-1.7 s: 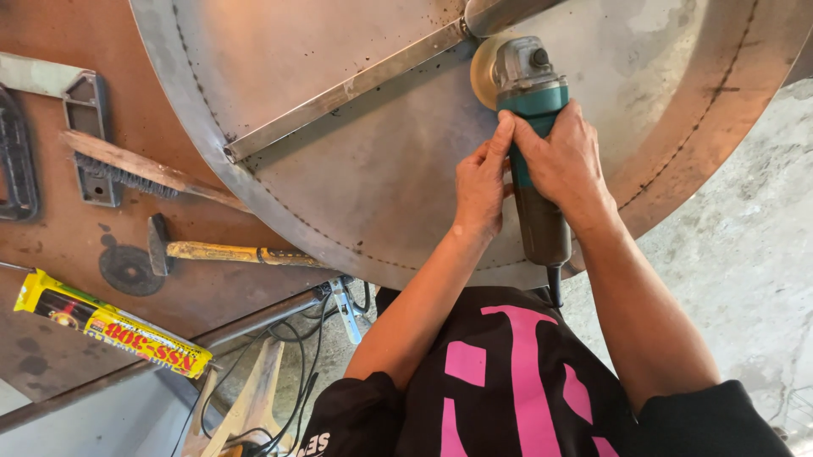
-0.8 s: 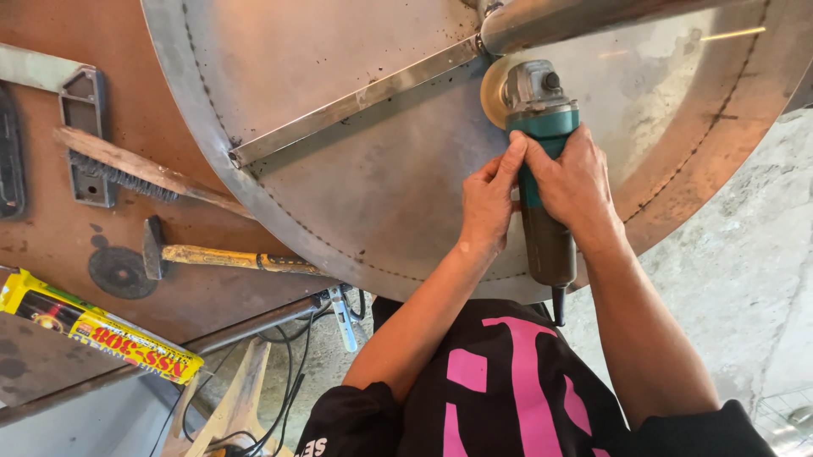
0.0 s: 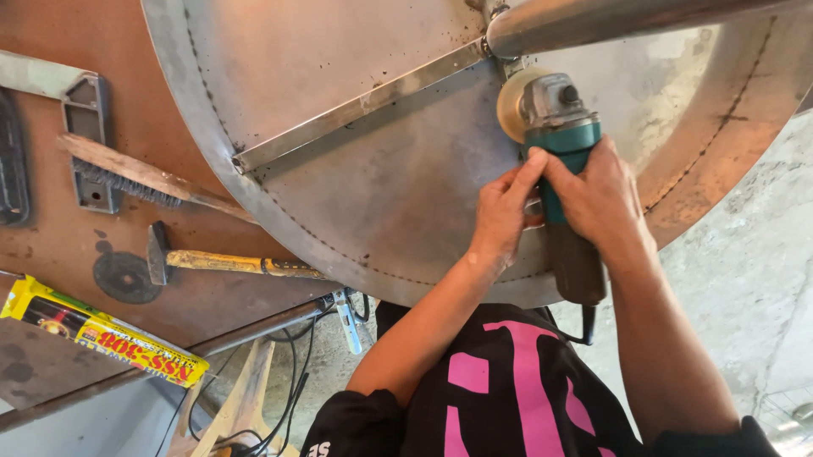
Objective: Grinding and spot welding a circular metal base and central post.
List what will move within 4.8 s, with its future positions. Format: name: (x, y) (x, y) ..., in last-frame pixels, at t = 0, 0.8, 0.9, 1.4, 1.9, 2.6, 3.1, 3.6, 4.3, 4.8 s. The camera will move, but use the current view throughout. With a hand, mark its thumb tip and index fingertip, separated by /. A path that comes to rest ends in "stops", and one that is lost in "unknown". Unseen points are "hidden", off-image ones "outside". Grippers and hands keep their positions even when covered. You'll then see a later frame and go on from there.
teal angle grinder: (565, 180) (574, 169) (572, 169) (574, 170) (568, 170) (634, 129) (665, 83) (669, 66) (665, 53) (658, 31)
left hand: (531, 160)/(547, 170) (542, 146)/(557, 162) (540, 145)/(556, 161) (545, 149)/(556, 159) (537, 145)/(552, 156) (601, 107)/(608, 118) (644, 58)/(647, 77) (645, 46)/(644, 64) (639, 42)/(647, 61) (625, 31)/(640, 49)
right hand: (538, 154)/(583, 155) (543, 139)/(581, 139) (542, 138)/(574, 136) (544, 142)/(580, 146) (538, 139)/(570, 134) (602, 103)/(657, 94) (625, 67)/(690, 39) (627, 52)/(681, 26) (628, 49)/(685, 16) (627, 38)/outside

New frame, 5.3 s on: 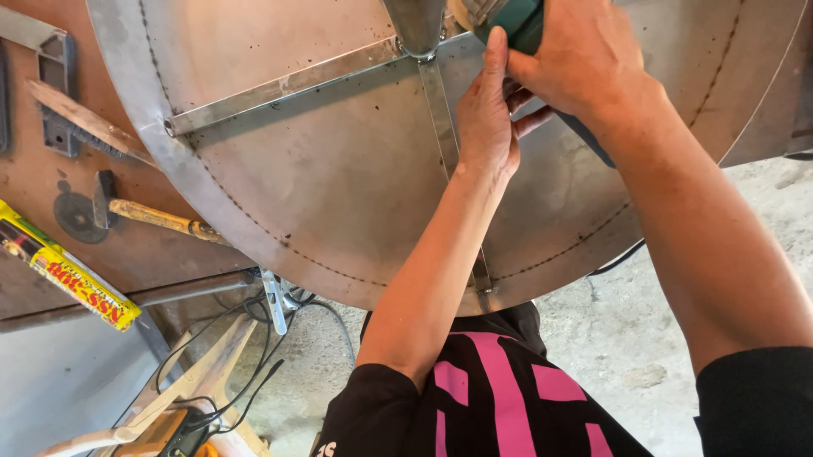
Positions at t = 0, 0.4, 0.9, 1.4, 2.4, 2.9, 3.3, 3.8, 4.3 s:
teal angle grinder: (540, 53) (526, 52) (532, 61) (535, 59) (545, 84) (541, 69) (536, 132) (387, 112) (396, 109)
left hand: (494, 43)/(534, 60) (481, 47)/(518, 62) (481, 48)/(519, 66) (495, 36)/(524, 65) (513, 43)/(532, 78) (503, 46)/(525, 77) (500, 104)/(515, 126) (356, 85)/(370, 113) (372, 78)/(378, 115)
right hand: (508, 48)/(540, 9) (490, 53)/outside (491, 58)/(551, 9) (495, 50)/(557, 26) (504, 59)/(570, 54) (507, 58)/(565, 39) (500, 112)/(558, 103) (352, 91)/(405, 107) (365, 84)/(415, 105)

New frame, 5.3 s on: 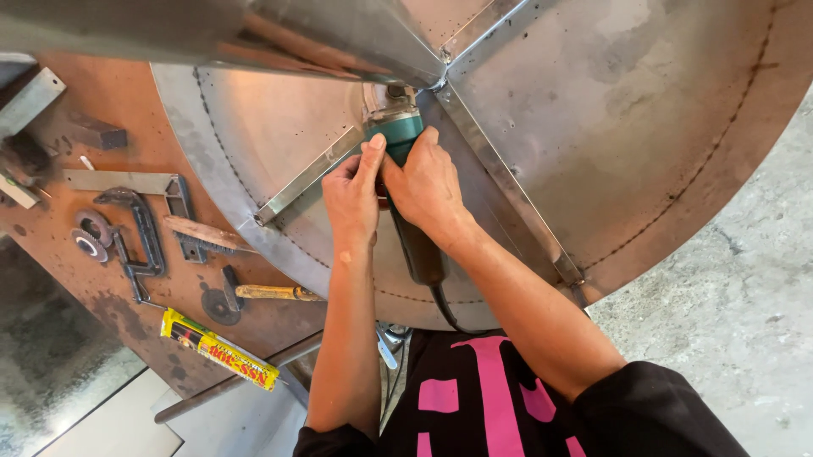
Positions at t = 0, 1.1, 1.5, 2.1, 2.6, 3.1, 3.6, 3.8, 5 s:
teal angle grinder: (406, 165) (410, 178) (378, 211) (301, 224) (296, 223) (296, 223) (299, 221) (300, 221) (464, 255)
left hand: (374, 139)/(383, 169) (357, 186)/(383, 191) (321, 215)/(325, 216) (283, 242)/(306, 224) (277, 239)/(302, 221) (278, 238)/(302, 218) (283, 236)/(307, 217) (284, 234)/(310, 217) (392, 203)/(362, 190)
right hand: (368, 146)/(417, 154) (375, 175)/(420, 156) (340, 213)/(372, 180) (272, 239)/(294, 206) (271, 234)/(290, 203) (270, 232)/(291, 201) (275, 232)/(291, 199) (273, 233)/(290, 201) (432, 253)/(457, 223)

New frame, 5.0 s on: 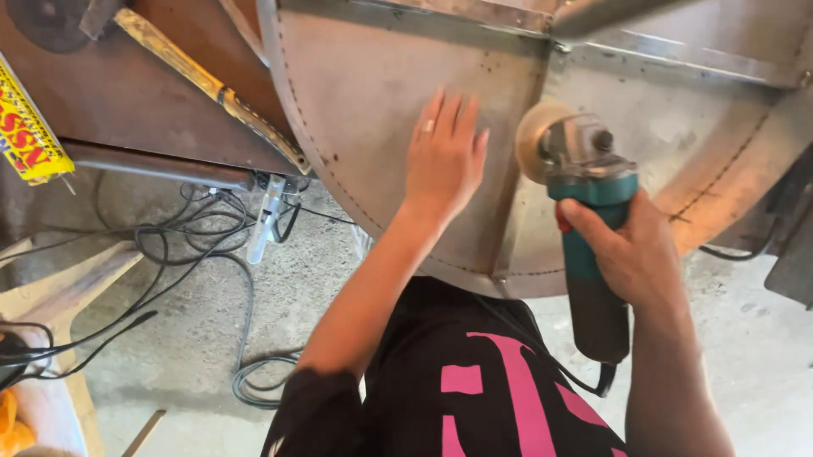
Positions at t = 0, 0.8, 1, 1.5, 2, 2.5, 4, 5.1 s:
teal angle grinder: (591, 226) (632, 281) (653, 288) (662, 329) (644, 319) (566, 295) (410, 279) (598, 311)
circular metal base with central post: (540, 99) (540, 99) (489, 146) (498, 167) (476, 154) (462, 188) (463, 159) (463, 159)
left hand: (483, 135)/(472, 99) (500, 270)/(468, 279) (447, 274)/(421, 302) (420, 255)/(408, 268) (308, 137)/(302, 151) (310, 237)/(302, 228) (332, 303)/(344, 297) (540, 275)/(506, 280)
right hand: (567, 207)/(587, 195) (626, 249)/(619, 248) (657, 263)/(658, 271) (695, 325)/(664, 308) (667, 312)/(639, 308) (542, 288)/(574, 265) (378, 294)/(414, 253) (583, 304)/(594, 280)

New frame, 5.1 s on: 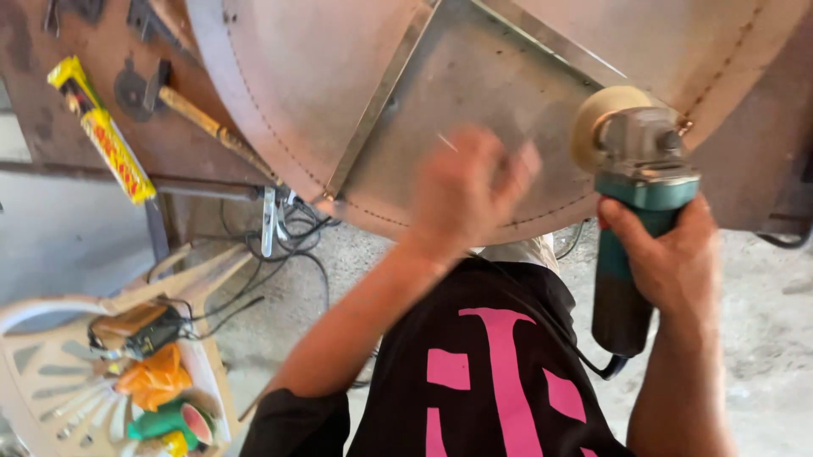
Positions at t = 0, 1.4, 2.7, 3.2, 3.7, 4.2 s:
teal angle grinder: (635, 218) (635, 38) (631, 31) (626, 29) (621, 39) (626, 42)
left hand: (532, 154)/(495, 165) (597, 54)/(604, 63) (604, 20)/(621, 29) (598, 20)/(617, 30) (596, 28)/(609, 38) (601, 27)/(615, 41)
right hand: (609, 205)/(635, 183) (589, 13)/outside (588, 5)/outside (584, 6)/outside (582, 19)/outside (587, 16)/outside

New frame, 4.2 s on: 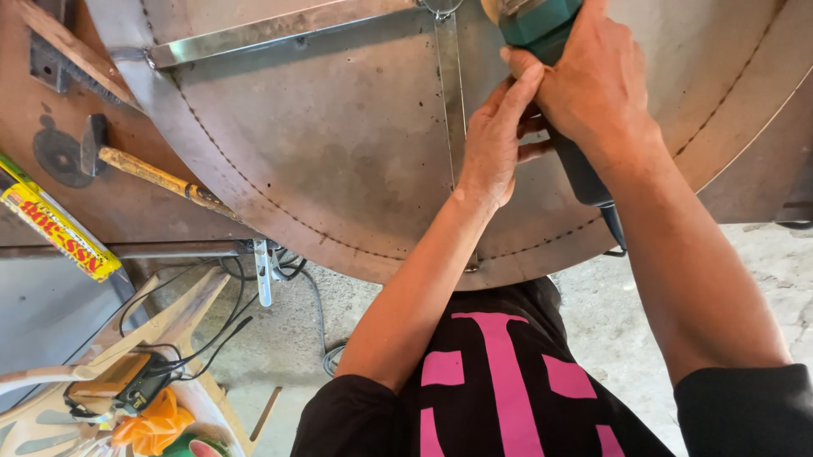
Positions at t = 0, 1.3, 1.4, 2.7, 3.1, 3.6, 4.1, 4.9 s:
teal angle grinder: (556, 76) (553, 77) (552, 76) (541, 47) (560, 54) (549, 59) (552, 63) (600, 151)
left hand: (527, 74)/(546, 71) (523, 75)/(548, 76) (524, 74)/(548, 73) (512, 58)/(540, 61) (528, 53)/(550, 52) (523, 61)/(542, 67) (526, 66)/(545, 60) (561, 205)/(561, 192)
right hand: (513, 55)/(571, 14) (512, 60)/(570, 18) (511, 58)/(571, 12) (500, 43)/outside (509, 41)/outside (504, 48)/outside (505, 51)/outside (577, 141)/(589, 111)

